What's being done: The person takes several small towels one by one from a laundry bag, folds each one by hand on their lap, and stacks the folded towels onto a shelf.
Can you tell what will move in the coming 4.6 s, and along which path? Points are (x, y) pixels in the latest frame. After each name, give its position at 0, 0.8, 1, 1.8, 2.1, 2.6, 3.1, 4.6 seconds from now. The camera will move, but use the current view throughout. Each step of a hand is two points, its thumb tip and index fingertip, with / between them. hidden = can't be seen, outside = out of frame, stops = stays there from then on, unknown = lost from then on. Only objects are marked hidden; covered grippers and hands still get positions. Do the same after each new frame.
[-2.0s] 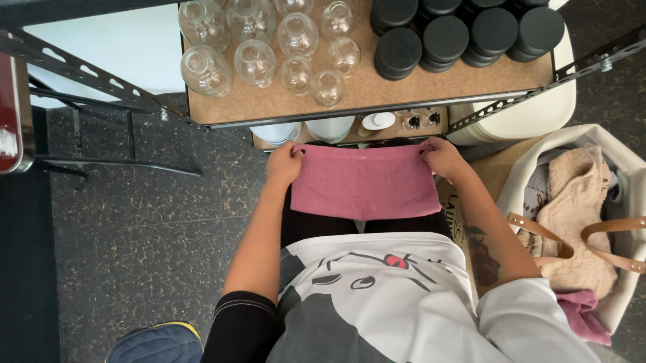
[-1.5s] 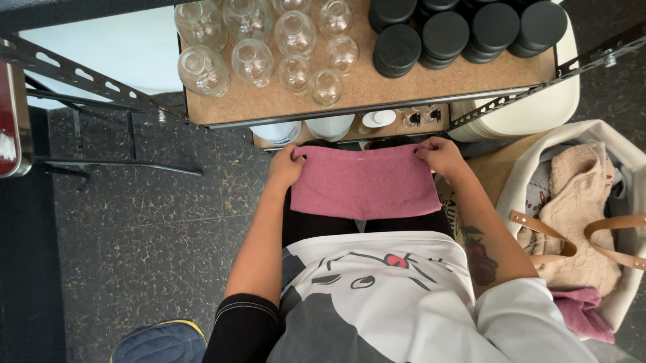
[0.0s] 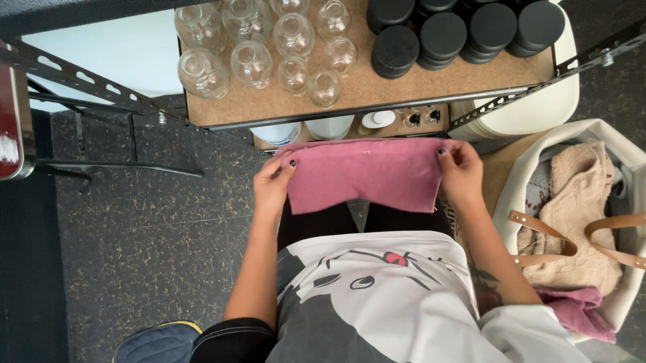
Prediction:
pink towel with gold patterned band: (364, 175) (369, 172) (368, 191) (361, 192) stops
left hand: (296, 163)/(290, 153) (251, 178)/(256, 173) (252, 183)/(252, 179) (289, 176)/(289, 178) (293, 181)/(294, 187) (295, 186)/(294, 197) (292, 189)/(293, 193) (298, 194)/(290, 188)
right hand: (442, 151)/(441, 144) (491, 164)/(490, 157) (501, 166)/(501, 160) (426, 165)/(431, 159) (424, 171)/(434, 158) (402, 180)/(409, 161) stops

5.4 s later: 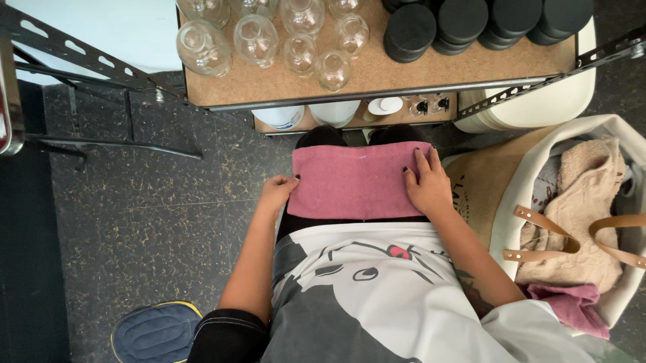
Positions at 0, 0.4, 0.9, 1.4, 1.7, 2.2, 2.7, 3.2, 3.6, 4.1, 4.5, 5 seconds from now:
pink towel with gold patterned band: (361, 182) (360, 181) (358, 178) (389, 182) (397, 182) (403, 179) (402, 178) (401, 174) (398, 179) (396, 175) (359, 165) (335, 183)
left hand: (299, 180)/(296, 183) (302, 180)/(298, 182) (299, 156)/(302, 152) (381, 164)/(370, 139) (419, 175)/(410, 148) (399, 195)/(394, 166) (402, 223)/(403, 207) (401, 219)/(406, 212) (400, 222)/(402, 212) (366, 196)/(372, 176) (341, 165)/(363, 156) (284, 182)/(332, 136)
right hand: (407, 171)/(417, 150) (406, 171)/(417, 150) (405, 172)/(415, 151) (401, 166)/(401, 157) (413, 163)/(409, 163) (427, 168)/(419, 153) (433, 167)/(434, 157) (418, 160)/(425, 142) (413, 164)/(437, 143) (409, 174)/(407, 171) (375, 163)/(363, 147) (400, 209)/(361, 186)

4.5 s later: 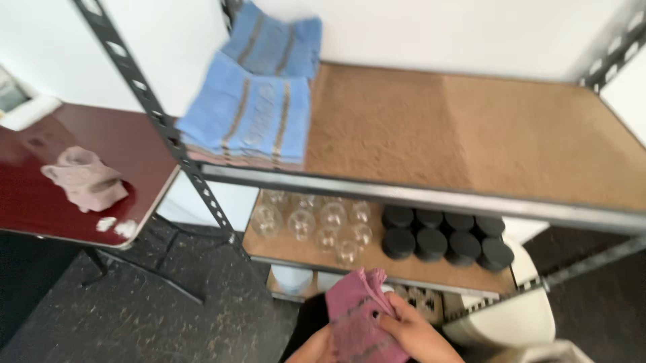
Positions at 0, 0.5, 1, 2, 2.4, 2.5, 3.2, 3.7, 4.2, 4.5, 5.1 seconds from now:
pink towel with gold patterned band: (361, 321) (351, 309) (388, 234) (285, 83) (283, 96) (279, 96) (273, 100) (268, 99) (262, 103) stops
left hand: (346, 319)/(364, 317) (316, 303)/(350, 285) (369, 228)/(386, 198) (236, 43)/outside (238, 56)/(244, 45) (236, 57)/(239, 49) (230, 80)/(214, 23) (257, 87)/(246, 51) (251, 86)/(241, 49) (252, 74)/(238, 44) (253, 92)/(248, 55)
right hand: (375, 317)/(367, 303) (391, 321)/(369, 307) (468, 245)/(427, 246) (327, 66)/(325, 58) (323, 81)/(323, 71) (318, 83)/(318, 71) (300, 104)/(300, 90) (301, 110)/(325, 72) (241, 140)/(258, 106) (243, 150)/(264, 111) (257, 97)/(266, 79)

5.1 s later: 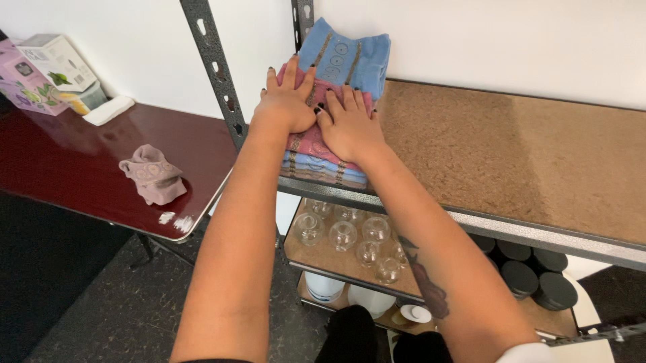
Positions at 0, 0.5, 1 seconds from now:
left hand: (314, 104)/(312, 68) (304, 82)/(302, 57) (317, 82)/(309, 57)
right hand: (320, 109)/(327, 91) (315, 118)/(333, 91) (370, 170)/(366, 143)

